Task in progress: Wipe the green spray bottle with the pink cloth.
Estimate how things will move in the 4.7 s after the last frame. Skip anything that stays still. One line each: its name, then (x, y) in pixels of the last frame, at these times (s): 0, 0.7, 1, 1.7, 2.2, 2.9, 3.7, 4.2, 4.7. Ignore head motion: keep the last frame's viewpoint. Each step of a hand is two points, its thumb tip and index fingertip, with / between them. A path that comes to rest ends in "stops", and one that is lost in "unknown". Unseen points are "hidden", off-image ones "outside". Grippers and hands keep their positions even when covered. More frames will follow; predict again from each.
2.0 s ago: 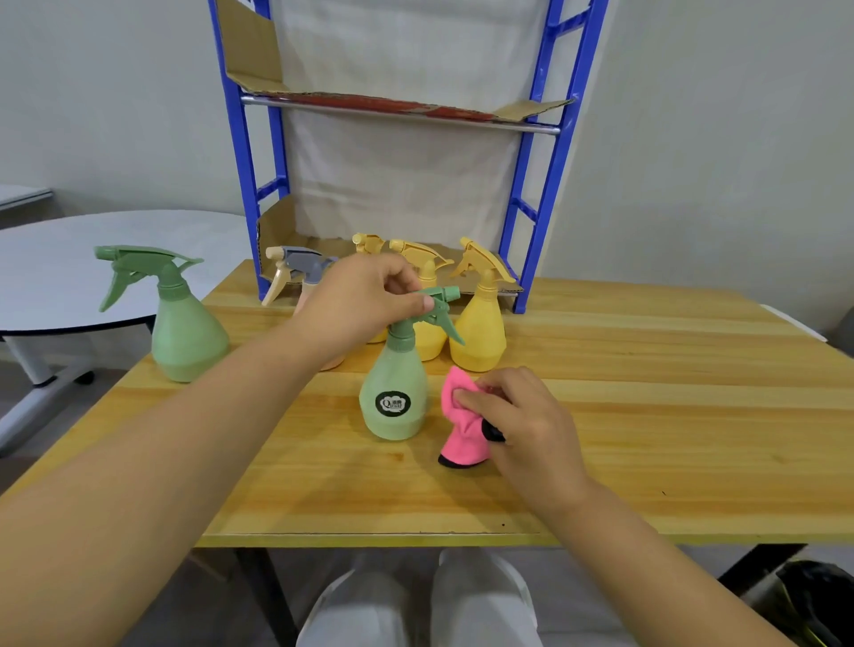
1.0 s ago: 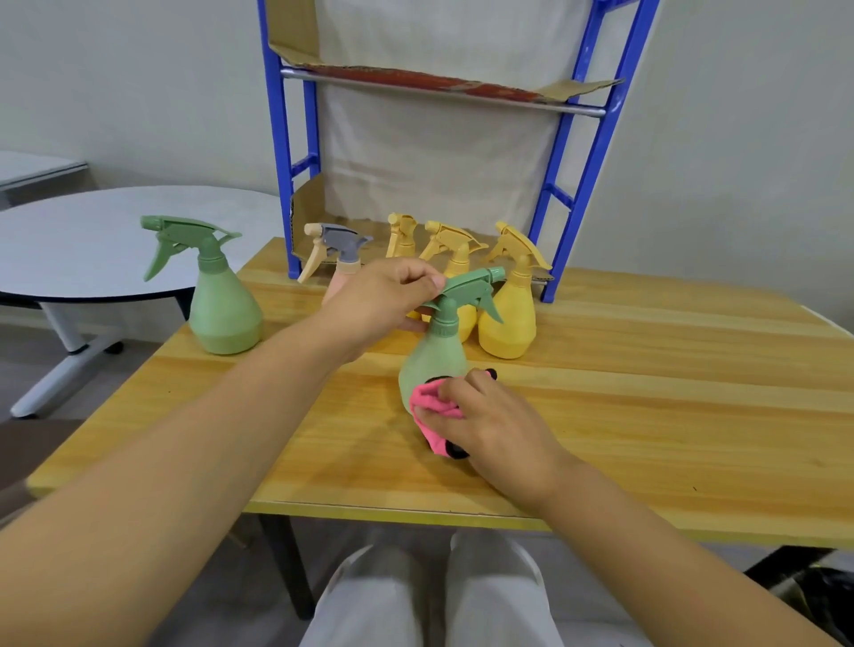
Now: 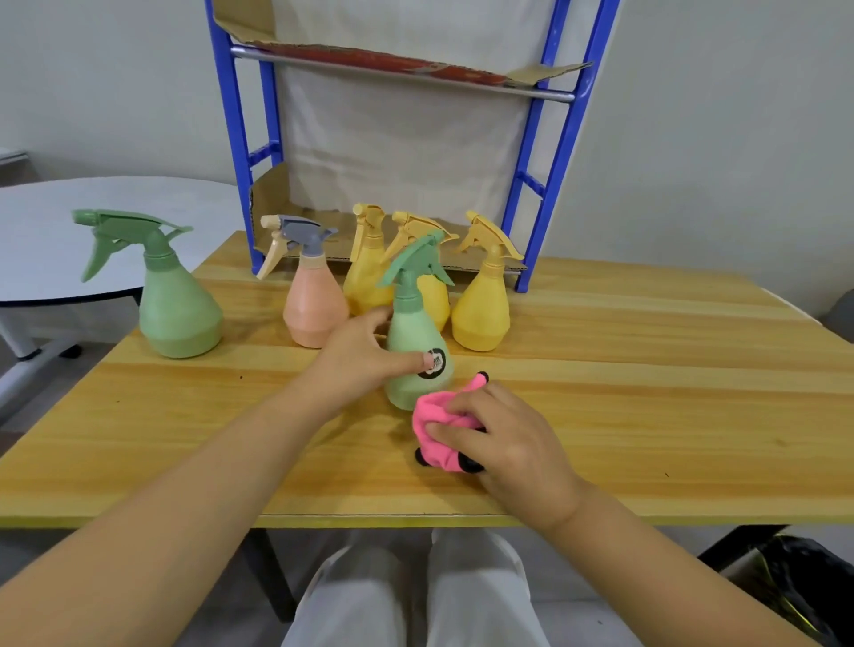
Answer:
green spray bottle with black label: (415, 341) (423, 328) (424, 326) (430, 315) (436, 310) (425, 319) (425, 309) (430, 310) (379, 305)
pink cloth with black trim: (444, 427) (491, 398) (498, 395) (457, 404) (473, 395) (460, 387) (483, 391) (463, 387) (434, 402)
left hand: (436, 358)/(419, 315) (431, 336)/(437, 315) (425, 322)/(432, 312) (442, 283)/(424, 293) (430, 274)/(429, 286) (408, 276)/(425, 295) (432, 293)/(436, 289) (449, 314)/(445, 308) (378, 297)/(386, 286)
right hand: (454, 429)/(435, 421) (488, 394)/(488, 360) (497, 392)/(500, 352) (456, 393)/(442, 373) (471, 380)/(462, 356) (447, 371)/(445, 350) (460, 384)/(468, 356) (453, 377)/(444, 349) (427, 386)/(428, 366)

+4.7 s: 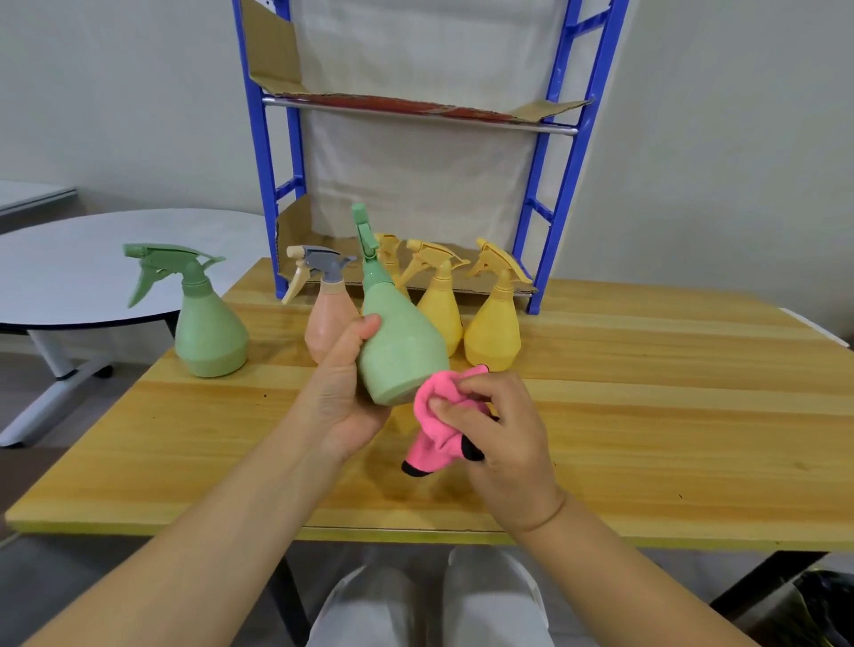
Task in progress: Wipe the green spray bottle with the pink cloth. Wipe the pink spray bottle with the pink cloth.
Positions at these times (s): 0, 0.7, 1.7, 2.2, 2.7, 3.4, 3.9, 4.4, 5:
green spray bottle with black label: (392, 328) (195, 368) (184, 360) stops
pink cloth with black trim: (443, 419) (387, 414) (465, 408) (498, 415) (471, 378) (473, 410) (471, 433) (518, 416) (483, 388)
pink spray bottle with gray head: (332, 315) (332, 315) (334, 319) (416, 363) (449, 381) (458, 369) (453, 365) (453, 365) (449, 374)
left hand: (391, 320)/(399, 310) (226, 378)/(178, 339) (306, 266)/(303, 251) (401, 285)/(417, 276) (460, 310)/(478, 294) (453, 298)/(477, 288) (440, 292)/(472, 291) (459, 346)/(437, 323) (468, 353)/(467, 339)
right hand: (436, 404)/(438, 385) (383, 413)/(380, 383) (459, 414)/(457, 374) (496, 412)/(494, 381) (480, 386)/(472, 339) (485, 425)/(463, 393) (481, 451)/(461, 426) (537, 423)/(517, 382) (487, 387)/(480, 357)

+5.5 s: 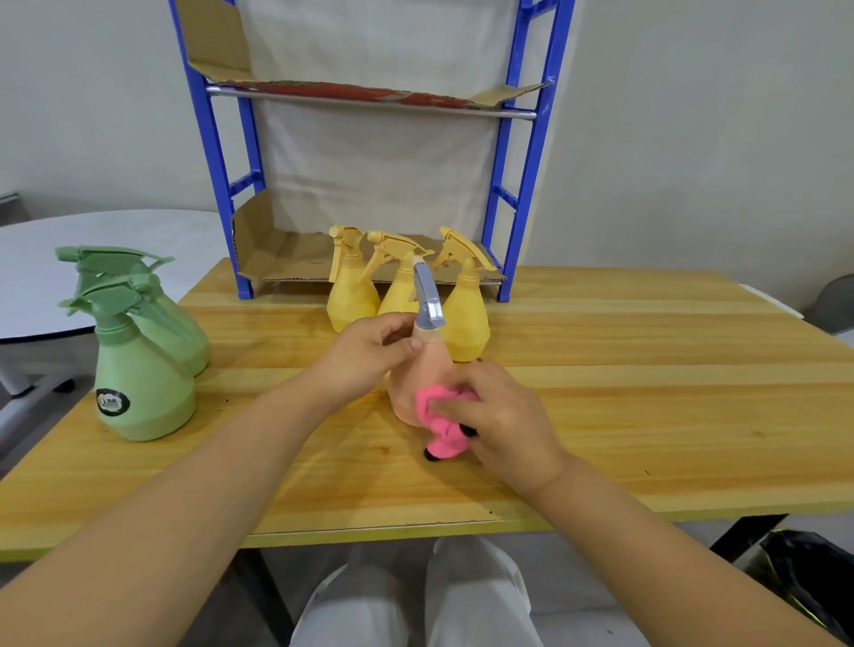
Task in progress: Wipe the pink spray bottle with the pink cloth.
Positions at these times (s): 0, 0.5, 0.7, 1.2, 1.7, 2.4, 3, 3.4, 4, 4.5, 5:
pink cloth with black trim: (444, 419) (444, 418) (445, 437) (439, 362) (431, 430) (448, 362) (429, 413) (441, 385) (421, 427) (425, 431) (452, 409)
pink spray bottle with gray head: (423, 364) (417, 369) (421, 366) (408, 365) (411, 362) (408, 362) (403, 355) (408, 358) (406, 358) (409, 360) (413, 359)
left hand: (420, 340)/(437, 320) (440, 351)/(440, 332) (437, 345)/(438, 334) (415, 338)/(417, 321) (405, 336)/(417, 325) (420, 340)/(415, 323) (400, 333)/(413, 307) (411, 335)/(415, 310) (405, 335)/(421, 319) (413, 354)/(399, 319) (412, 351)/(413, 327)
right hand: (441, 420)/(433, 406) (448, 423)/(438, 403) (458, 449)/(437, 431) (445, 357)/(436, 334) (447, 442)/(423, 424) (455, 353)/(451, 329) (455, 425)/(428, 401) (441, 380)/(445, 378) (445, 445)/(413, 421) (449, 442)/(413, 418) (464, 417)/(441, 393)

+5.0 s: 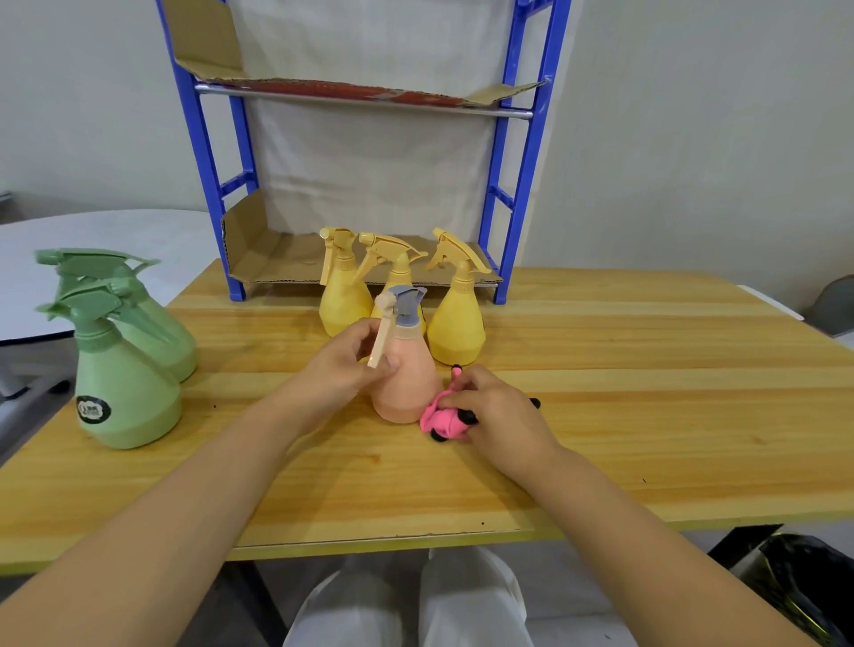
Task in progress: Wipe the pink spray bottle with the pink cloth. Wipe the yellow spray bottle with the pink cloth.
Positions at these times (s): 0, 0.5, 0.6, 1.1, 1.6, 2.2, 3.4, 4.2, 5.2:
pink cloth with black trim: (444, 415) (426, 434) (430, 430) (433, 423) (449, 409) (465, 420) (468, 360) (458, 400) (458, 388)
pink spray bottle with gray head: (404, 364) (408, 362) (407, 363) (398, 363) (402, 372) (391, 344) (387, 359) (290, 328) (236, 292)
left hand: (403, 356)/(405, 331) (422, 387)/(397, 328) (420, 386)/(398, 330) (412, 397)/(392, 335) (392, 403)/(402, 342) (406, 374)/(388, 325) (381, 317)/(407, 364) (330, 326)/(296, 329) (317, 277)/(271, 261)
right hand: (457, 423)/(434, 399) (450, 439)/(417, 415) (453, 436)/(421, 415) (450, 434)/(423, 412) (459, 416)/(436, 392) (480, 425)/(454, 397) (457, 355)/(461, 331) (455, 408)/(451, 372) (460, 407)/(446, 365)

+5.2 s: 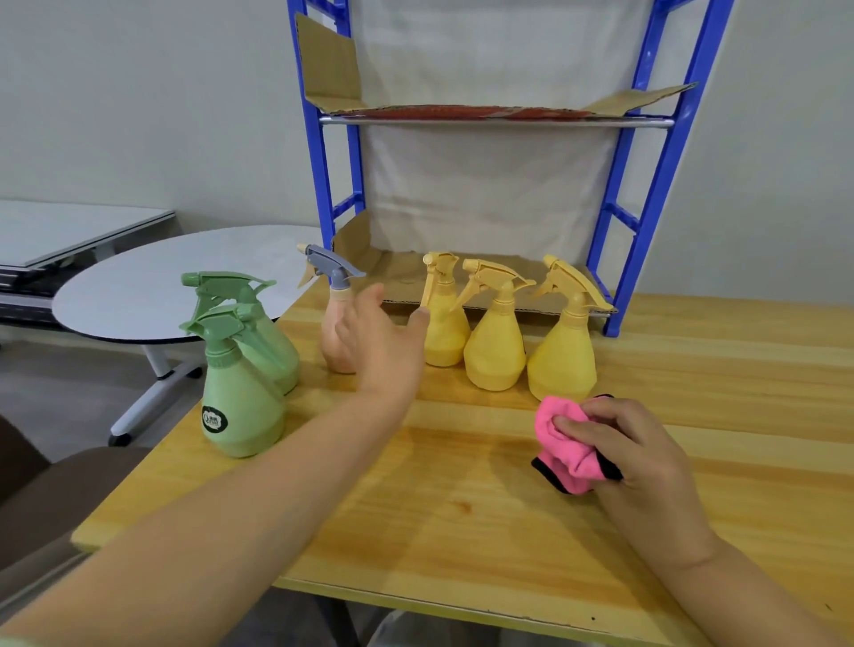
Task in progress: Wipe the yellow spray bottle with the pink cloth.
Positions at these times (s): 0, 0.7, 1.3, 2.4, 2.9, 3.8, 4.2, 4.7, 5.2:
pink cloth with black trim: (567, 446) (578, 466) (588, 489) (556, 436) (553, 476) (562, 459) (549, 513) (539, 426) (547, 462)
yellow spray bottle: (444, 319) (416, 354) (545, 450) (526, 434) (531, 432) (531, 421) (538, 424) (508, 419) (501, 418)
left hand: (418, 307)/(375, 288) (399, 299)/(398, 310) (519, 394)/(518, 403) (534, 324)/(550, 335) (528, 317)/(547, 324) (510, 389)/(540, 376) (541, 396)/(535, 374) (509, 394)/(515, 399) (494, 380)/(508, 361)
right hand: (567, 466)/(555, 418) (584, 484)/(571, 440) (596, 497)/(587, 461) (574, 437)/(557, 415) (555, 499)/(548, 474) (573, 467)/(556, 449) (570, 526)/(548, 518) (545, 447)/(530, 409) (561, 468)/(545, 454)

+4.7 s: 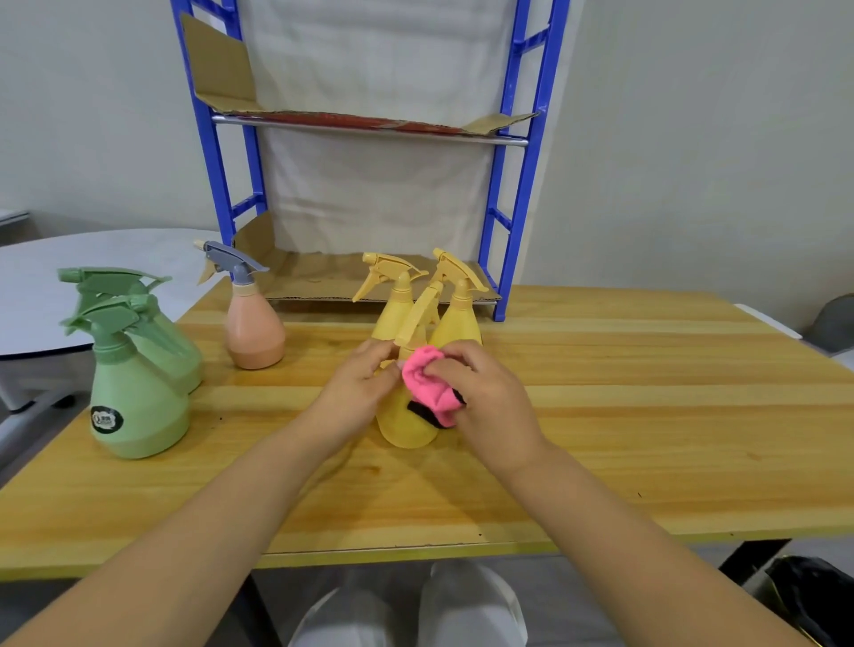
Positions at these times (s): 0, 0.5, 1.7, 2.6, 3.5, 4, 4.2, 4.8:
pink cloth with black trim: (430, 386) (437, 414) (425, 399) (424, 381) (436, 398) (451, 442) (457, 448) (449, 435)
left hand: (405, 363)/(411, 367) (391, 350)/(402, 334) (406, 355)/(407, 340) (408, 337)/(412, 330) (379, 352)/(401, 340) (397, 399)/(377, 342) (412, 424)/(391, 357) (406, 417)/(395, 355)
right hand: (436, 403)/(421, 371) (448, 417)/(436, 407) (433, 406)/(425, 391) (422, 393)/(416, 369) (445, 408)/(430, 391) (477, 456)/(447, 445) (486, 472)/(455, 449) (463, 449)/(437, 427)

